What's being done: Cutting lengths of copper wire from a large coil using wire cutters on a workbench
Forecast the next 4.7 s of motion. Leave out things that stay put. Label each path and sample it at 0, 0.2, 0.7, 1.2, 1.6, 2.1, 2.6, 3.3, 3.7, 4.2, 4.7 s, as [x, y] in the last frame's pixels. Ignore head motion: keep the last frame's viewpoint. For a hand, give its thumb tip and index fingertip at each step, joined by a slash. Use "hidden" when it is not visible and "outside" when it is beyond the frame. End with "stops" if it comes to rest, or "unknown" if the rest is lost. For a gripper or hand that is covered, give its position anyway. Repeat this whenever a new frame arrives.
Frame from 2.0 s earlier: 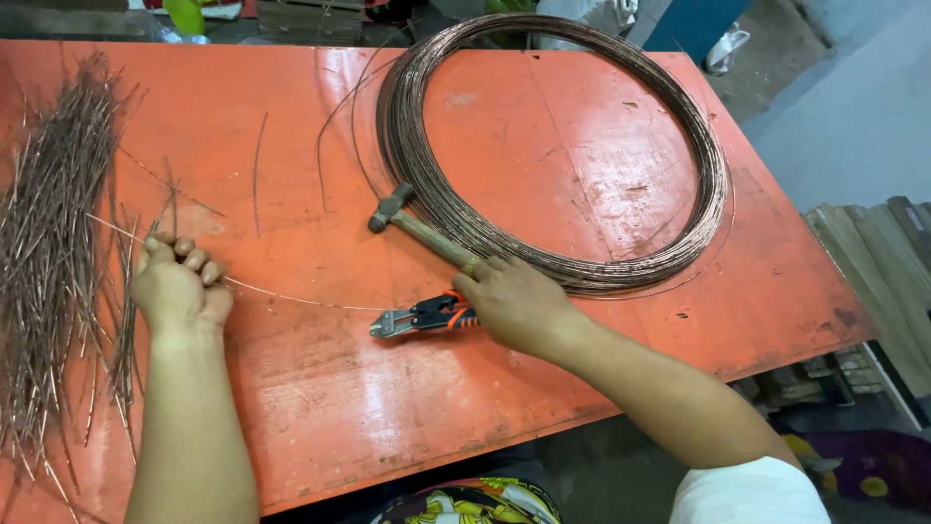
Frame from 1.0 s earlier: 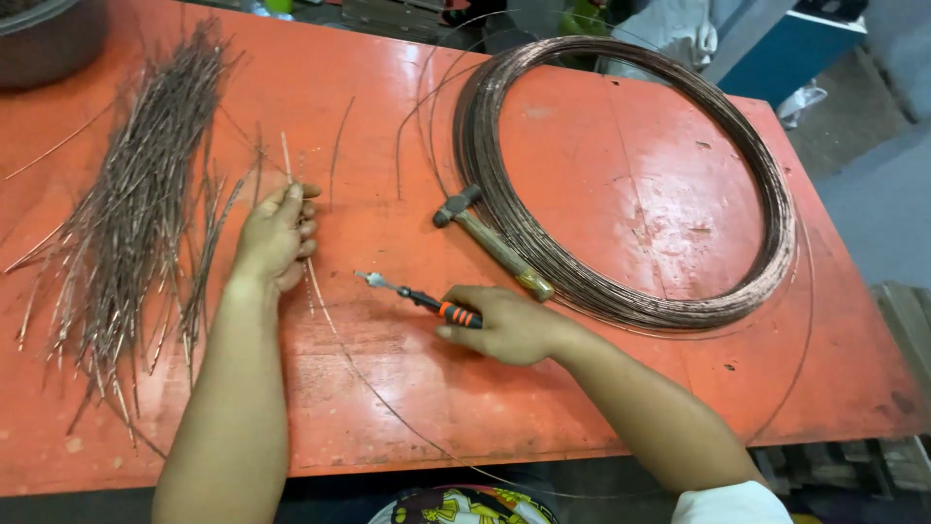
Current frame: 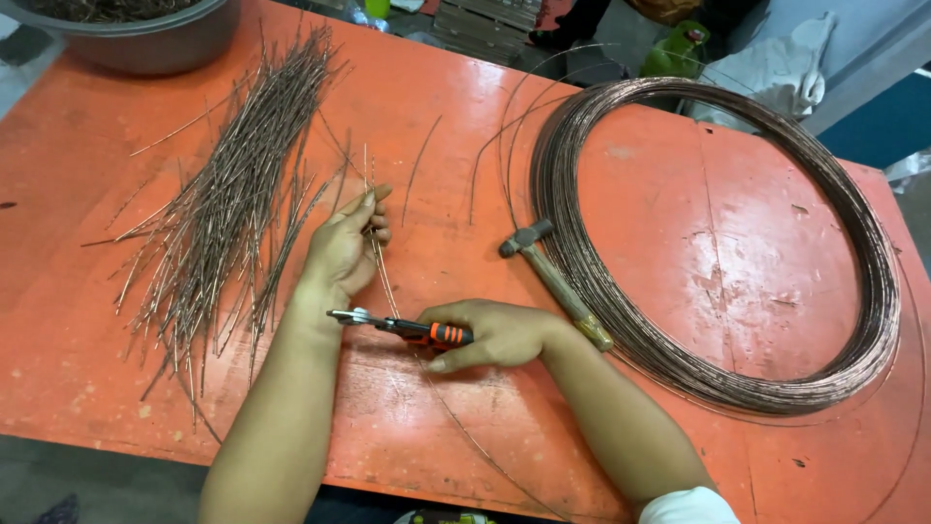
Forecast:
orange and black wire cutters: [412, 330] [409, 340] [414, 323] [452, 294] [441, 302] [433, 302] [442, 276] [471, 190] [468, 195] [468, 201] [465, 226]
short straight copper wire piece: [371, 226] [372, 225] [373, 221] [359, 216] [351, 214] [352, 211] [323, 214] [413, 252] [407, 252] [408, 259] [360, 234]
long copper wire strand: [425, 376] [428, 382] [424, 378] [409, 376] [409, 379] [408, 380] [427, 363] [460, 354] [449, 367] [445, 372] [437, 360]
left hand: [372, 198]/[385, 187] [372, 199]/[386, 188] [372, 198]/[389, 187] [357, 192]/[376, 177] [349, 185]/[366, 172] [348, 184]/[367, 171] [314, 180]/[328, 167] [413, 227]/[432, 220] [401, 229]/[422, 224] [402, 234]/[423, 231] [348, 207]/[368, 200]
right hand: [432, 371]/[410, 342] [426, 376]/[409, 355] [432, 358]/[413, 336] [479, 312]/[468, 290] [474, 312]/[458, 294] [463, 317]/[449, 298] [468, 304]/[456, 267] [479, 229]/[487, 200] [485, 230]/[481, 208] [488, 233]/[495, 223] [485, 251]/[479, 228]

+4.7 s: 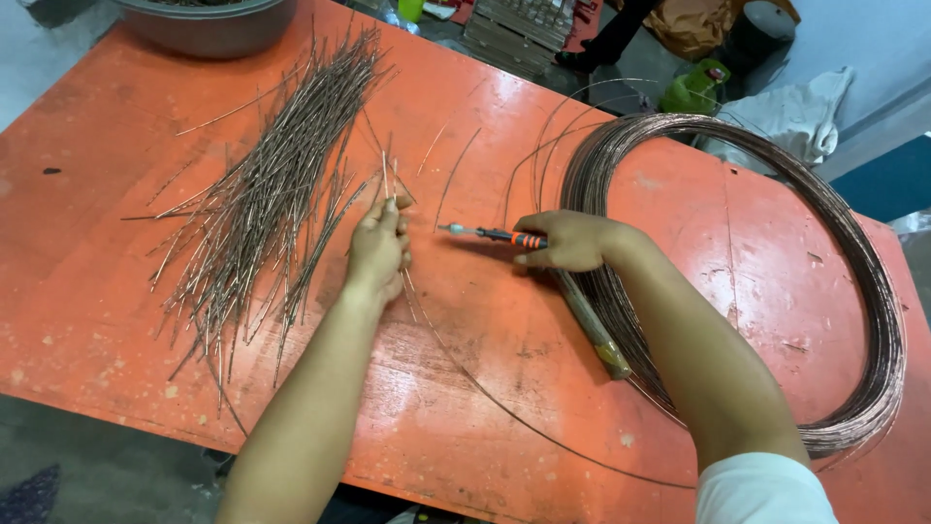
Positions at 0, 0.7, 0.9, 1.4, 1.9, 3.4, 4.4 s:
orange and black wire cutters: [499, 236] [471, 296] [464, 299] [467, 294] [467, 291] [503, 185] [507, 210]
short straight copper wire piece: [396, 233] [373, 213] [377, 213] [383, 203] [380, 205] [444, 232] [465, 279]
long copper wire strand: [458, 364] [454, 375] [452, 371] [452, 372] [453, 368] [520, 292] [512, 348]
left hand: [388, 205]/[408, 200] [365, 184]/[384, 171] [371, 185]/[389, 173] [380, 177]/[398, 166] [381, 176]/[396, 164] [444, 217]/[456, 210] [461, 248]/[478, 248]
right hand: [518, 263]/[511, 239] [500, 313]/[485, 287] [496, 311]/[481, 288] [492, 306]/[478, 291] [496, 304]/[489, 295] [518, 218]/[516, 187] [527, 233]/[512, 209]

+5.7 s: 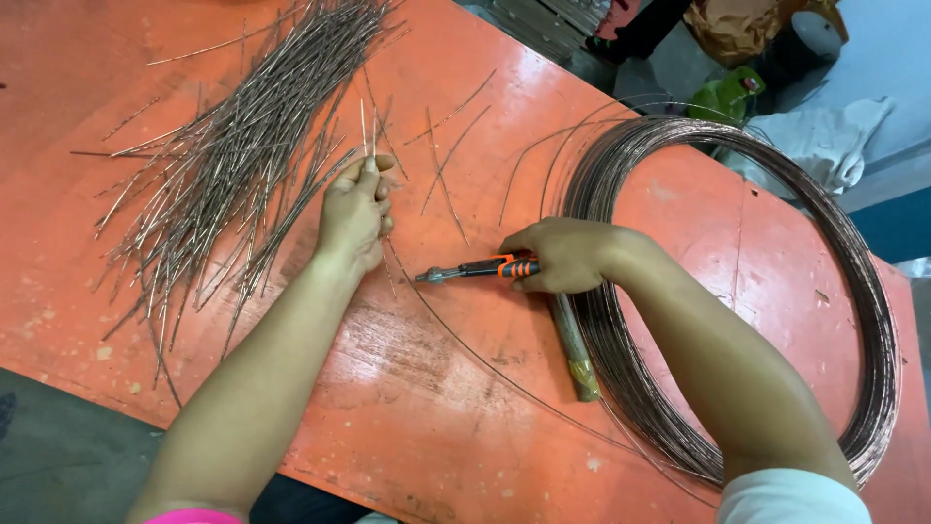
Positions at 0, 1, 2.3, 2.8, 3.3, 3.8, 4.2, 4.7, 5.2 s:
orange and black wire cutters: [484, 268] [473, 279] [519, 231] [520, 243] [532, 258] [543, 278] [573, 358] [599, 347] [498, 391]
short straight copper wire piece: [372, 192] [385, 190] [465, 291] [470, 299] [470, 300] [465, 281] [485, 308] [386, 202] [379, 186]
long copper wire strand: [458, 339] [456, 348] [509, 328] [505, 346] [519, 344] [525, 348] [547, 380] [463, 324] [391, 376]
left hand: [370, 164]/[390, 161] [387, 164]/[408, 159] [458, 261]/[478, 260] [462, 267]/[476, 270] [464, 263]/[481, 268] [467, 262]/[483, 268] [491, 290]/[503, 297] [387, 184]/[402, 193] [398, 156]/[405, 169]
right hand: [512, 285]/[497, 259] [521, 300]/[503, 275] [540, 262]/[527, 230] [544, 274]/[536, 254] [546, 295]/[552, 274] [551, 318]/[571, 284] [576, 396]/[598, 353] [598, 394]/[626, 345] [505, 441]/[506, 389]

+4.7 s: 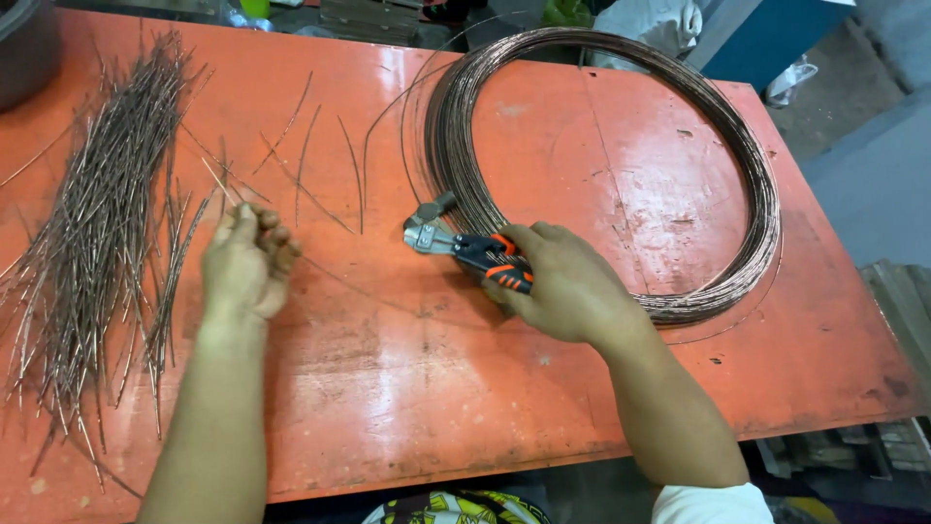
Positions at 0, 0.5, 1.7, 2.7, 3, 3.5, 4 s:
orange and black wire cutters: [477, 253] [407, 330] [369, 372] [388, 287] [363, 261] [330, 200] [304, 188]
short straight copper wire piece: [247, 226] [242, 217] [194, 192] [175, 204] [259, 211] [266, 220] [246, 210]
long copper wire strand: [378, 298] [342, 376] [311, 324] [331, 289] [311, 271] [290, 218] [312, 281]
left hand: [241, 210]/[257, 210] [244, 182]/[259, 190] [188, 176]/[205, 174] [150, 166]/[178, 162] [253, 179]/[282, 184] [261, 192]/[276, 196] [245, 183]/[261, 186]
right hand: [492, 291]/[501, 241] [426, 366]/[418, 327] [386, 398]/[378, 375] [379, 339]/[370, 321] [338, 305]/[343, 289] [293, 241]/[300, 226] [290, 233]/[294, 220]

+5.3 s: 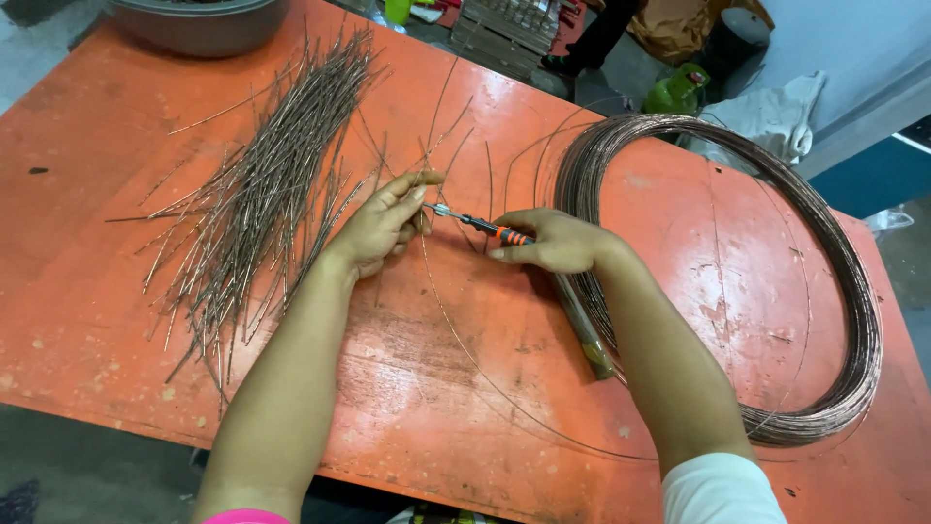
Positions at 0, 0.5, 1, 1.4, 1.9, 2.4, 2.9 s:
orange and black wire cutters: [486, 227] [490, 213] [483, 220] [453, 229] [445, 232] [460, 249] [480, 282]
short straight copper wire piece: [423, 226] [427, 227] [424, 227] [395, 208] [388, 201] [406, 205] [387, 199]
long copper wire strand: [463, 346] [458, 359] [448, 372] [455, 344] [440, 350] [444, 348] hidden
left hand: [423, 190]/[438, 173] [430, 199]/[436, 159] [431, 210]/[438, 165] [415, 172]/[423, 185] [403, 168]/[414, 192] [420, 182]/[428, 205] [400, 172]/[408, 202]
right hand: [494, 255]/[487, 235] [498, 241]/[493, 228] [491, 257]/[490, 241] [467, 271]/[471, 248] [453, 267]/[461, 256] [461, 282]/[466, 289] [491, 318]/[514, 309]

